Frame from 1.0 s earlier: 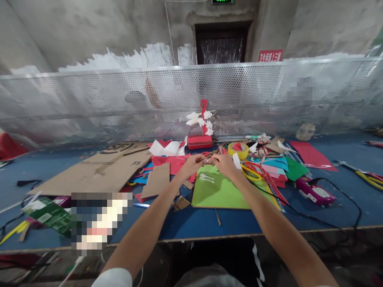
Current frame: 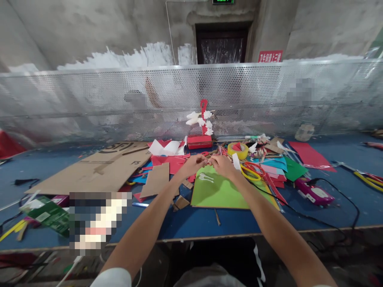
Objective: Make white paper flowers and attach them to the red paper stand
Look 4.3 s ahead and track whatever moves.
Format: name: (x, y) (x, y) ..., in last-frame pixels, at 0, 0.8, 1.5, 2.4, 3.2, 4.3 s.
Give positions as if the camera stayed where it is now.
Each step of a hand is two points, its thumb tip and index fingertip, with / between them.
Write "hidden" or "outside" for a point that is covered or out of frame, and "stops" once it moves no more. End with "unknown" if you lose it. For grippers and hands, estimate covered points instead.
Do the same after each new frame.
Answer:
small twisted white paper piece: (208, 160) (208, 160) (208, 159) (208, 160) (206, 165) (204, 174)
right hand: (211, 160)/(210, 165) (211, 155)/(215, 165) (211, 158)/(211, 163) (209, 161)/(209, 164) (216, 153)/(219, 161) (236, 159)/(235, 153)

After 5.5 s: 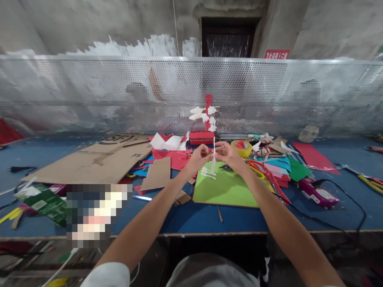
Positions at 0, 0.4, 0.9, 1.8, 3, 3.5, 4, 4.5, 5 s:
left hand: (215, 155)/(208, 153) (216, 155)/(216, 155) (217, 157)/(213, 158) stops
right hand: (214, 155)/(215, 145) (216, 153)/(218, 146) (216, 153)/(217, 147) (214, 155)/(216, 154) stops

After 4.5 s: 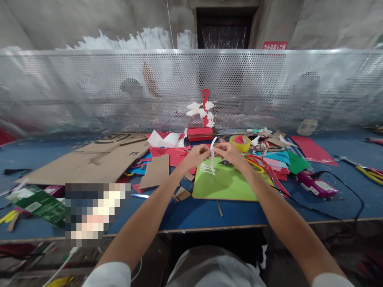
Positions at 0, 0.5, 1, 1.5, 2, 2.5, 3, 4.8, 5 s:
long white paper strip: (212, 152) (213, 152) (212, 151) (212, 150) (236, 145) (236, 154) (243, 157) stops
short white paper strip: hidden hidden hidden hidden (198, 143) (204, 142) (207, 147) (208, 151) (209, 150)
left hand: (212, 153)/(210, 154) (212, 152)/(210, 153) (211, 152)/(207, 152) (202, 151)/(202, 150) (195, 145)/(194, 147) (201, 145)/(200, 147) (204, 148)/(203, 150) (203, 151)/(204, 153) (203, 151)/(205, 153)
right hand: (213, 149)/(213, 151) (212, 152)/(215, 151) (212, 152)/(213, 151) (217, 151)/(218, 151) (237, 138)/(237, 137) (236, 150)/(237, 152) (242, 153)/(242, 153) unknown

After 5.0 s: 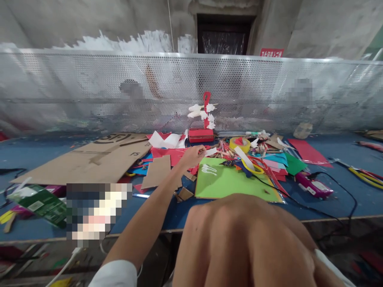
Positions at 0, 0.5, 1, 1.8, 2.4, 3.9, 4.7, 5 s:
short white paper strip: (211, 151) (210, 151) (212, 152) (214, 155) (212, 155) (220, 149) (209, 154) (208, 157)

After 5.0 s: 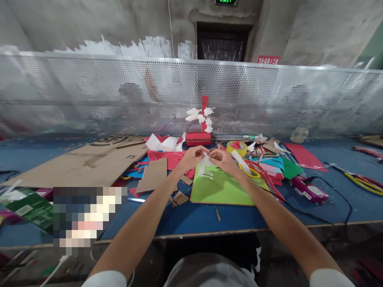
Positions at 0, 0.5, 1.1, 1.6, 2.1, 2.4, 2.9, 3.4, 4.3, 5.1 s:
left hand: (205, 155)/(209, 153) (207, 154)/(205, 152) (207, 155)/(205, 153) (204, 158)/(207, 158) (205, 159)/(205, 161) stops

